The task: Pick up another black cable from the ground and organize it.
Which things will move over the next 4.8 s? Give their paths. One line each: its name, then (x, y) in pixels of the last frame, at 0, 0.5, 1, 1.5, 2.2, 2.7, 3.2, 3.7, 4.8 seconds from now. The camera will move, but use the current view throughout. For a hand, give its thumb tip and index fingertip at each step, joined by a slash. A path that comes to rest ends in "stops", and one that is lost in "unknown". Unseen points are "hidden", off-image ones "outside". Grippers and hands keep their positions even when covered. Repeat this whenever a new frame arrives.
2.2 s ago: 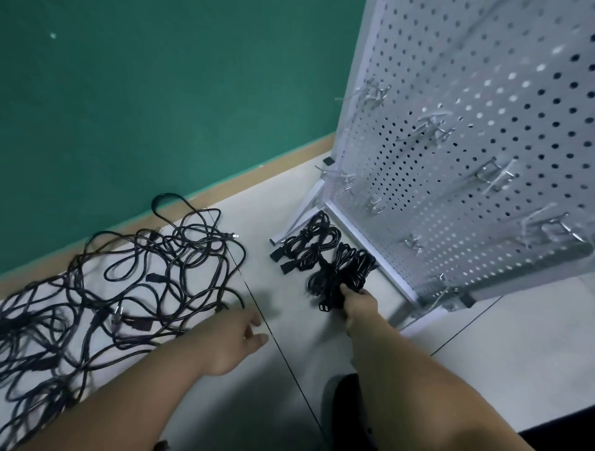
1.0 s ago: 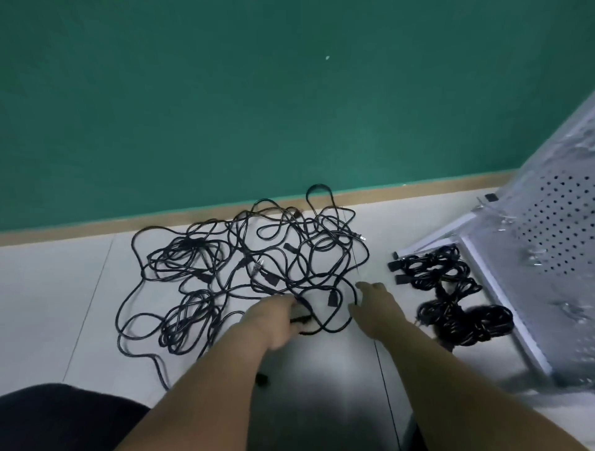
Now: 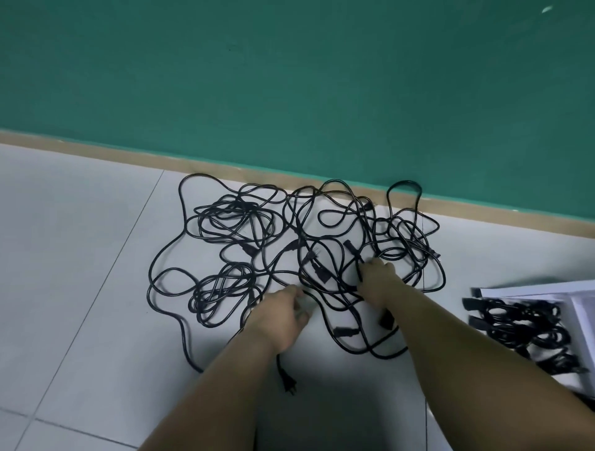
long black power cable: (359, 270) (373, 228) (493, 141) (507, 132) (585, 65) (582, 100) (561, 135) (434, 39) (555, 106)
left hand: (306, 312)/(302, 295) (334, 251)/(330, 240) (502, 33)/(532, 99) (517, 35)/(544, 37) (557, 113)/(548, 114) outside/(574, 224) (582, 177)/(581, 230) (471, 34)/(501, 41) outside/(548, 151)
right hand: (364, 280)/(363, 273) (370, 225)/(372, 211) (485, 189)/(536, 158) (453, 258)/(444, 259) outside outside outside (526, 123)/(429, 183) outside

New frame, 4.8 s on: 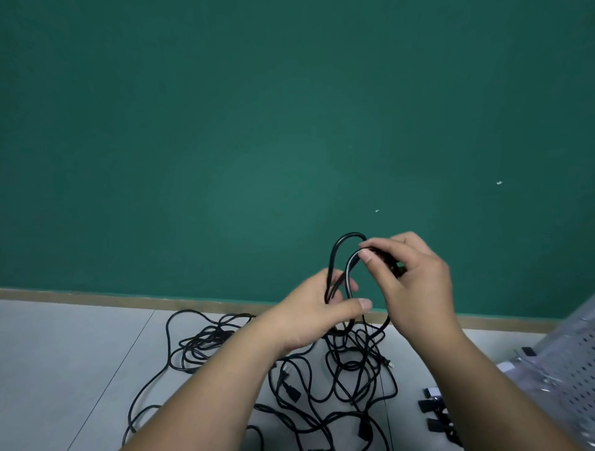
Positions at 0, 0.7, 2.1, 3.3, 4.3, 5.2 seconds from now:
long black power cable: (344, 274) (336, 268) (357, 281) (356, 278) (298, 258) (332, 267)
left hand: (367, 303)/(356, 290) (349, 279)/(347, 283) (370, 290)/(373, 313) (368, 287)/(369, 300) (308, 257)/(303, 275) (334, 278)/(339, 287)
right hand: (363, 254)/(362, 247) (368, 250)/(369, 251) (371, 249)/(366, 244) (385, 240)/(378, 236) (348, 276)/(349, 273) (375, 254)/(368, 247)

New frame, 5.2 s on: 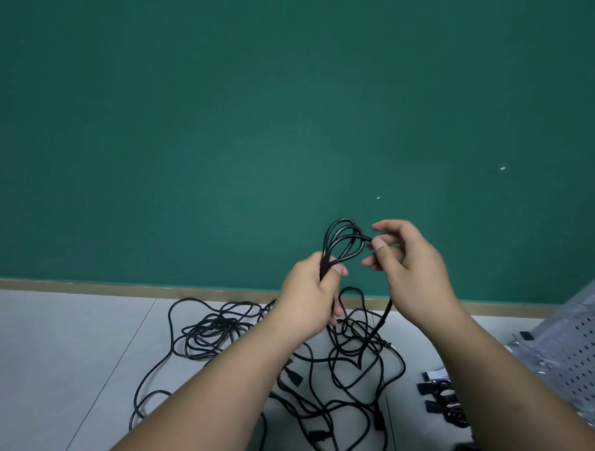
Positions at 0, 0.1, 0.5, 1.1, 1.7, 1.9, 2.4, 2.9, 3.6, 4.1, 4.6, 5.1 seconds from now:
long black power cable: (335, 253) (332, 251) (346, 266) (358, 277) (360, 278) (347, 272) (299, 242) (280, 230) (343, 266) (302, 237) (333, 253) (338, 260)
left hand: (337, 264)/(342, 273) (331, 262)/(341, 270) (350, 278)/(356, 288) (362, 289)/(364, 295) (370, 292)/(362, 305) (358, 281)/(360, 297) (309, 240)/(316, 248) (282, 236)/(282, 245) (361, 278)/(360, 284) (311, 242)/(318, 245) (335, 262)/(340, 269) (347, 265)/(347, 274)
right hand: (378, 240)/(371, 233) (379, 240)/(372, 243) (378, 242)/(370, 242) (372, 242)/(362, 243) (357, 256)/(361, 247) (351, 251)/(348, 235) (336, 323)/(317, 326) (346, 288)/(348, 295) (353, 260)/(368, 252) (341, 298)/(336, 309) (365, 241)/(359, 242) (365, 236)/(359, 246)

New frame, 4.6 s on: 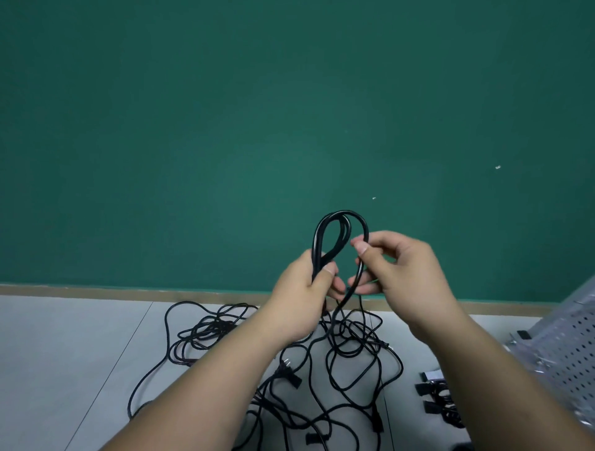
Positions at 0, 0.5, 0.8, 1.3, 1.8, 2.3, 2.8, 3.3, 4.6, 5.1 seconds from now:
long black power cable: (327, 256) (333, 262) (343, 270) (337, 273) (322, 253) (256, 227) (309, 242) (335, 259) (335, 272) (347, 273)
left hand: (330, 264)/(335, 272) (342, 267)/(342, 276) (354, 285)/(352, 289) (346, 286)/(351, 290) (331, 263)/(337, 269) (266, 231)/(274, 235) (315, 252)/(322, 260) (340, 248)/(355, 281) (347, 283)/(345, 284) (349, 291)/(356, 280)
right hand: (359, 243)/(354, 245) (360, 238)/(353, 248) (360, 243)/(356, 234) (359, 247)/(345, 224) (368, 229)/(353, 216) (309, 320)/(314, 341) (362, 220)/(351, 229) (350, 237)/(352, 226) (354, 247)/(359, 246) (344, 240)/(348, 233)

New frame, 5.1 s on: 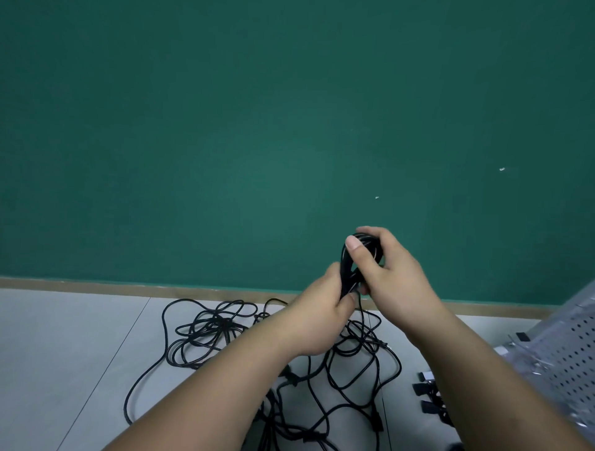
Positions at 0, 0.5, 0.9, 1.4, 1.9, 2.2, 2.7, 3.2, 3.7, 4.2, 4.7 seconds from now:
long black power cable: (351, 272) (357, 285) (347, 289) (306, 252) (230, 224) (286, 236) (356, 278) (333, 256) (345, 279) (349, 278) (280, 237)
left hand: (353, 290)/(359, 279) (363, 299)/(369, 296) (357, 302)/(354, 309) (319, 250)/(326, 250) (236, 218)/(242, 219) (285, 247)/(284, 244) (356, 266)/(371, 283) (343, 259)/(352, 265) (355, 289)/(356, 290) (367, 283)/(372, 270) (290, 232)/(293, 229)
right hand: (349, 239)/(353, 232) (359, 251)/(353, 249) (350, 251)/(356, 258) (356, 255)/(330, 272) (324, 340)/(327, 347) (355, 262)/(348, 267) (367, 241)/(371, 231) (377, 235)/(364, 244) (367, 237)/(373, 245) (376, 235)/(357, 230) (325, 285)/(314, 316)

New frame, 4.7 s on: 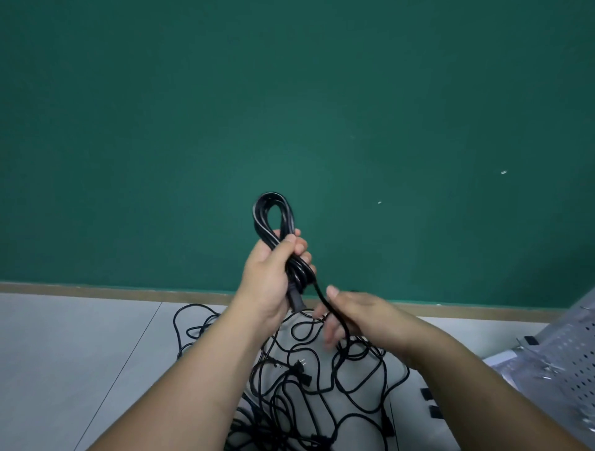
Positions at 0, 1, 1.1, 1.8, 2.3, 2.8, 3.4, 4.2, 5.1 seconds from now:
long black power cable: (284, 242) (338, 265) (342, 273) (347, 281) (342, 277) (291, 247) (298, 253) (332, 279) (315, 247)
left hand: (293, 237)/(296, 235) (355, 254)/(355, 267) (366, 277)/(357, 276) (354, 290)/(353, 288) (356, 284)/(355, 284) (305, 236)/(303, 238) (303, 256)/(303, 250) (332, 259)/(348, 266) (325, 247)/(329, 250)
right hand: (328, 288)/(317, 318) (374, 241)/(360, 241) (369, 242)/(355, 241) (371, 239)/(369, 249) (375, 244)/(367, 250) (331, 296)/(315, 307) (342, 268)/(336, 274) (348, 253)/(345, 245) (387, 207)/(371, 227)

